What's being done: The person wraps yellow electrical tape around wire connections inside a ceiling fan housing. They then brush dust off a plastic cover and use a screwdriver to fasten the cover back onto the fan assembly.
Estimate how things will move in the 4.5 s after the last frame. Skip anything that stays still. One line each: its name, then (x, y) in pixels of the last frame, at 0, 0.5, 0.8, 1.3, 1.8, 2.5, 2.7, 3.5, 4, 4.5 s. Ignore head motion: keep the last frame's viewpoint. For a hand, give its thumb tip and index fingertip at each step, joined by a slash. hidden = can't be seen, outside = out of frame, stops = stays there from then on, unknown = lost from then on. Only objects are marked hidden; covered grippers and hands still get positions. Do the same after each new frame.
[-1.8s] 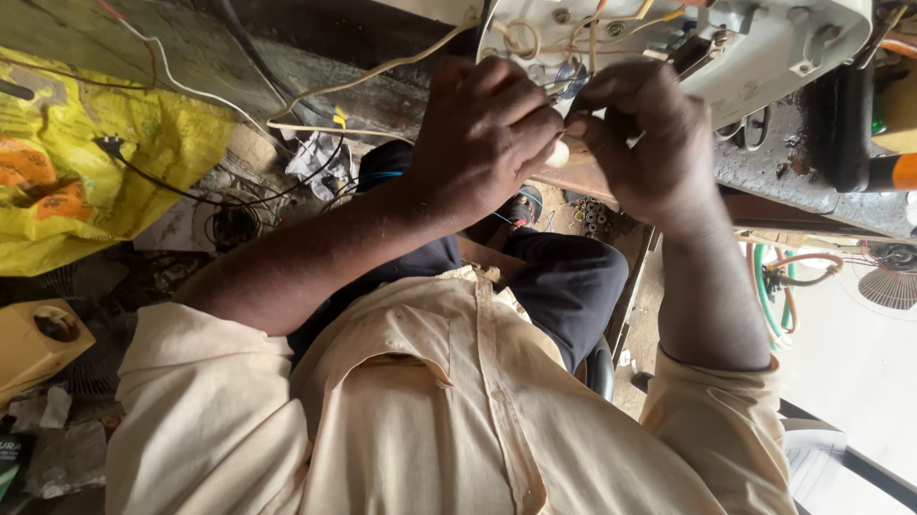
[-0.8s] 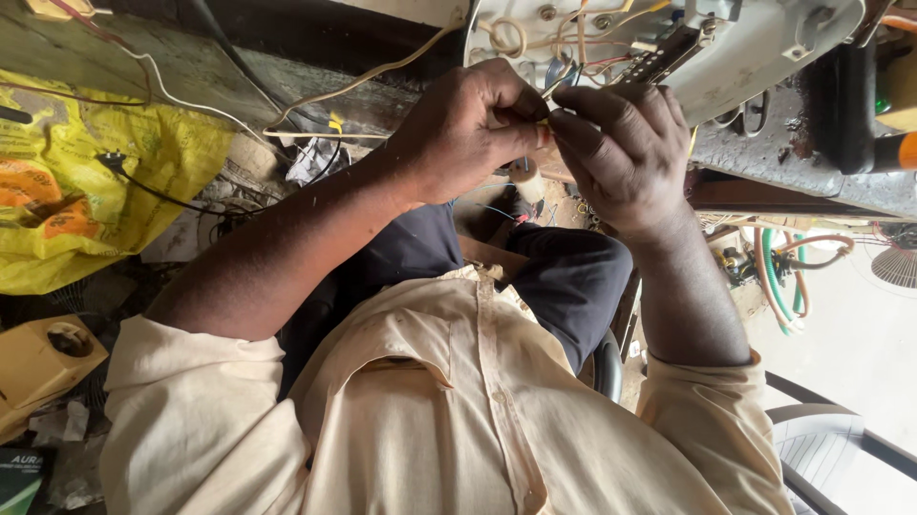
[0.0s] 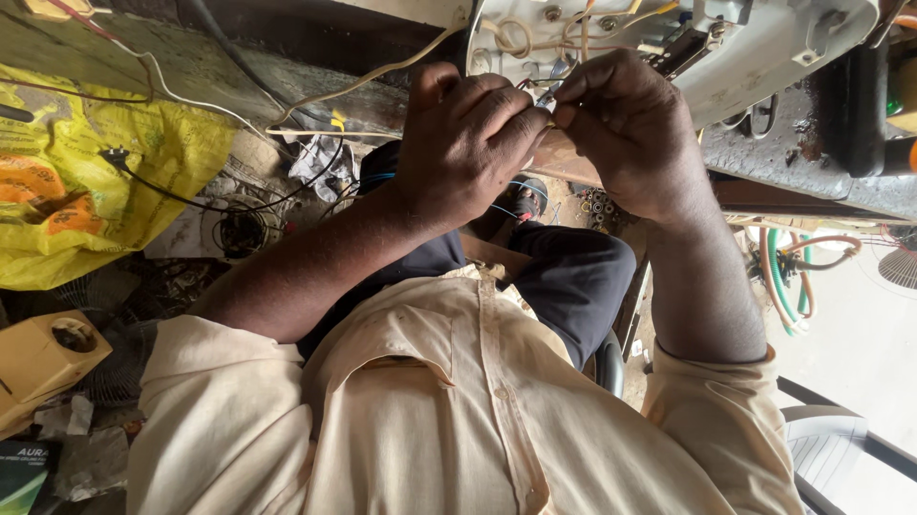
yellow electrical tape roll: hidden hidden hidden hidden hidden (706, 38) (706, 38) (713, 75) (772, 172) (694, 266)
wire bundle with white and green capacitors: (546, 112) (508, 134) (517, 125) (524, 59) (537, 29) (551, 86) (553, 139) stops
left hand: (538, 136)/(540, 115) (529, 128)/(518, 122) (526, 121)/(522, 115) (545, 63)/(534, 62) (553, 32)/(533, 37) (549, 86)/(543, 61) (559, 179)/(556, 165) (567, 275)/(569, 265) (652, 285)/(669, 257) (672, 288)/(683, 250)
right hand: (558, 113)/(569, 99) (589, 157)/(594, 142) (576, 266)/(591, 242) (616, 311)/(633, 281) (608, 324)/(628, 288) (660, 282)/(687, 251) (678, 245)/(701, 227) (729, 169)/(720, 170) (816, 228)/(817, 229) (768, 319)/(763, 307)

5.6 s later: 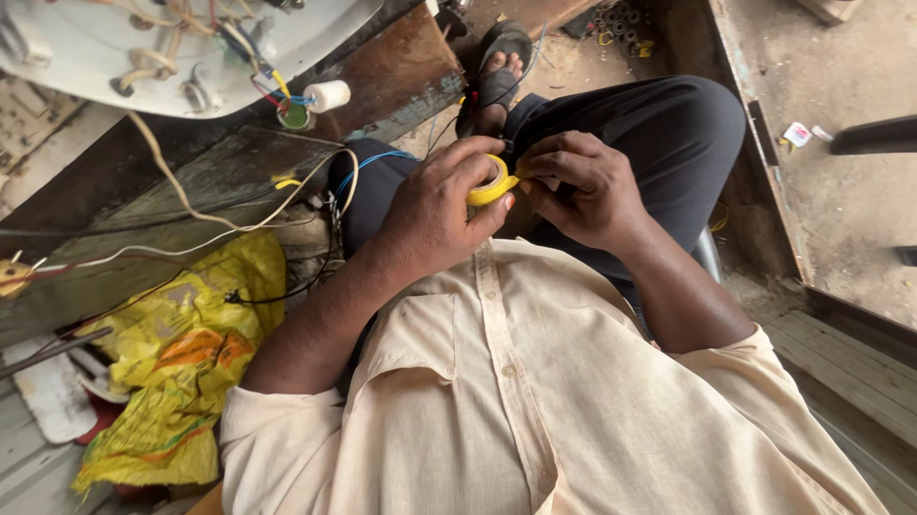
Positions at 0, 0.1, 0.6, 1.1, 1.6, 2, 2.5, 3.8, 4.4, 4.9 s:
yellow electrical tape roll: (487, 179) (494, 172) (487, 188) (495, 218) (487, 206) (485, 208) (489, 208) (526, 187) (520, 193) (523, 195)
twisted scrap of yellow tape: hidden hidden hidden (678, 195) (783, 225) (790, 180) (803, 167) hidden hidden hidden
left hand: (503, 201)/(488, 175) (500, 201)/(489, 178) (511, 190)/(495, 187) (523, 226)/(508, 217) (511, 217)/(499, 208) (509, 218)/(498, 210) (512, 218)/(503, 210) (559, 187)/(563, 166) (546, 197)/(542, 185) (540, 198)/(544, 180)
right hand: (522, 188)/(523, 169) (526, 191)/(526, 174) (527, 202)/(531, 184) (712, 205)/(726, 179) (799, 230)/(814, 223) (787, 194)/(816, 179) (794, 177)/(819, 161) (585, 182)/(592, 162) (596, 155)/(600, 131) (553, 196)/(560, 167)

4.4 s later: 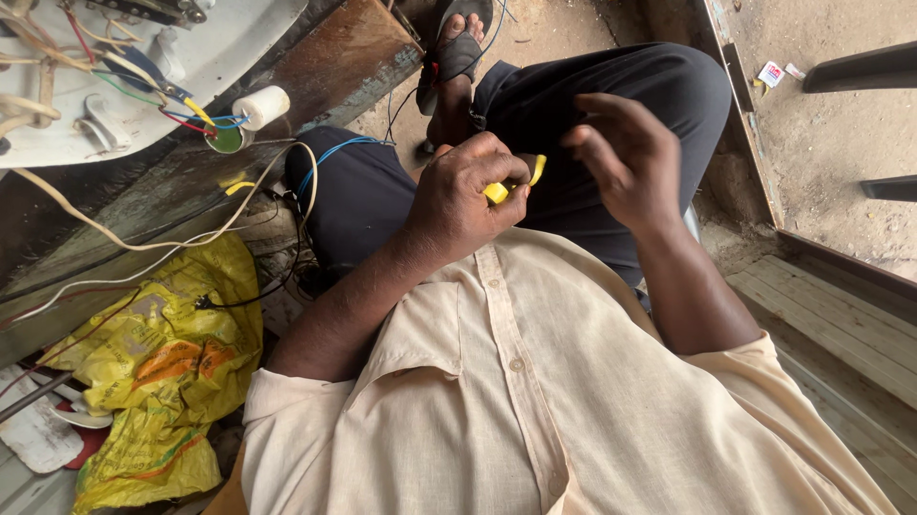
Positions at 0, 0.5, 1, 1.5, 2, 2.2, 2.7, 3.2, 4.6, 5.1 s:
yellow electrical tape roll: (496, 190) (500, 192) (495, 190) (477, 187) (483, 198) (455, 190) (481, 174) (494, 174) (491, 186) (437, 154)
left hand: (524, 191)/(518, 180) (518, 192)/(520, 174) (520, 188)/(513, 169) (515, 187)/(509, 173) (511, 197)/(509, 172) (493, 188)/(486, 145) (463, 140)/(483, 127) (495, 200)/(481, 148) (488, 221)/(482, 195) (465, 178)/(444, 156)
right hand: (573, 142)/(576, 115) (531, 190)/(535, 160) (531, 184)/(532, 169) (536, 188)/(541, 165) (519, 192)/(527, 177) (528, 195)/(534, 183) (770, 148)/(785, 125) (528, 201)/(531, 168) (530, 179)/(532, 172) (539, 211)/(537, 217)

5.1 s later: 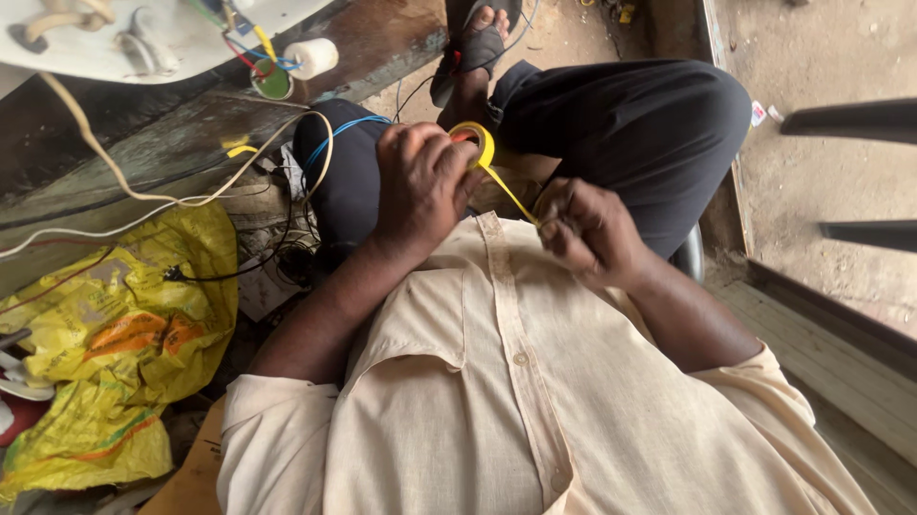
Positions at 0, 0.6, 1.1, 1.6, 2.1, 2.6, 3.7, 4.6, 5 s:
yellow electrical tape roll: (470, 146) (435, 141) (498, 132) (520, 141) (511, 144) hidden hidden outside outside
short strip of yellow tape: hidden hidden hidden hidden hidden (523, 195) (574, 137) (511, 152) (496, 155)
left hand: (494, 174)/(477, 150) (463, 165)/(445, 147) (483, 161)/(471, 152) (490, 171)/(475, 167) (492, 174)/(485, 158) (496, 207)/(492, 198) outside (492, 158)/(502, 170) (490, 158)/(501, 166)
right hand: (563, 215)/(561, 220) (596, 194)/(592, 194) (575, 157)/(570, 129) (510, 181)/(515, 141) (512, 188)/(514, 158) (508, 211)/(512, 184) (574, 156)/(582, 123) (520, 201)/(533, 151) (507, 201)/(502, 157)

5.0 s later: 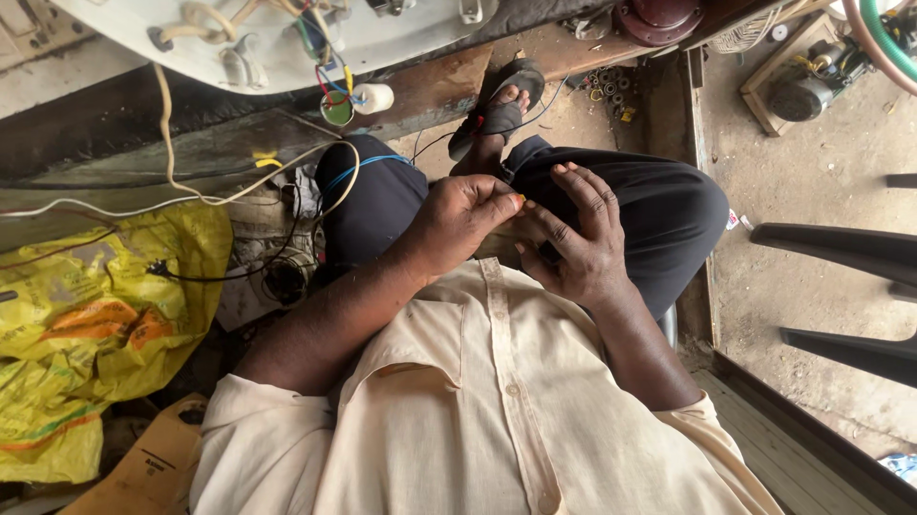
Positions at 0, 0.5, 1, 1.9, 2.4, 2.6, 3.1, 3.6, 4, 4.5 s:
wire bundle with white and green capacitors: (351, 102) (351, 102) (351, 102) (392, 87) (376, 111) (380, 107) (386, 111) (388, 114) (377, 123) (387, 125)
short strip of yellow tape: (520, 200) (494, 196) (493, 265) (473, 248) (398, 177) (390, 149) (404, 121) (421, 99) (413, 113) (399, 113)
left hand: (514, 201)/(521, 210) (497, 204)/(490, 202) (486, 265)/(479, 257) (386, 84)/(363, 80) (381, 93)/(369, 91) (377, 102)/(366, 91) (370, 92)/(361, 94) (378, 109)/(376, 97) (364, 104)/(362, 87) (377, 110)/(356, 90)
right hand: (522, 242)/(528, 203) (515, 252)/(543, 194) (510, 265)/(499, 249) (485, 255)/(485, 249) (419, 182)/(414, 170) (405, 156)/(399, 137) (421, 127)/(414, 107) (426, 85)/(423, 76) (422, 108)/(417, 93) (405, 101)/(416, 74)

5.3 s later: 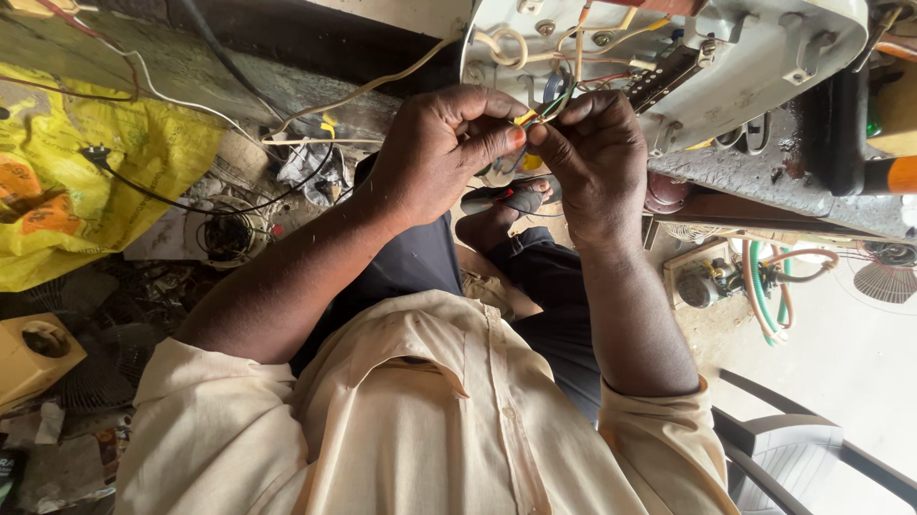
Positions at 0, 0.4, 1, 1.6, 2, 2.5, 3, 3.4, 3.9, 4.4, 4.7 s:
wire bundle with white and green capacitors: (513, 150) (506, 146) (523, 129) (476, 171) (480, 169) (474, 174) (470, 176) (479, 175) (473, 174) (483, 166) (480, 165)
short strip of yellow tape: (527, 136) (530, 135) (524, 124) (488, 72) (506, 102) (507, 124) (516, 147) (530, 146) (519, 150) (522, 148) (518, 136)
left hand: (520, 139)/(522, 126) (510, 135)/(519, 113) (530, 145)/(521, 132) (521, 130)/(515, 124) (518, 134)/(498, 106) (506, 126)/(497, 123) (513, 133)/(516, 128) (513, 147)/(526, 138) (507, 139)/(517, 130) (506, 136)/(512, 127) (507, 131)/(512, 120)
right hand: (538, 131)/(567, 117) (538, 141)/(572, 118) (540, 103)/(569, 88) (531, 131)/(516, 107) (517, 131)/(516, 108) (520, 120)/(528, 84) (521, 128)/(511, 112) (533, 148)/(530, 137) (551, 184)/(570, 154) (524, 181)/(562, 143) (564, 177)/(598, 151)

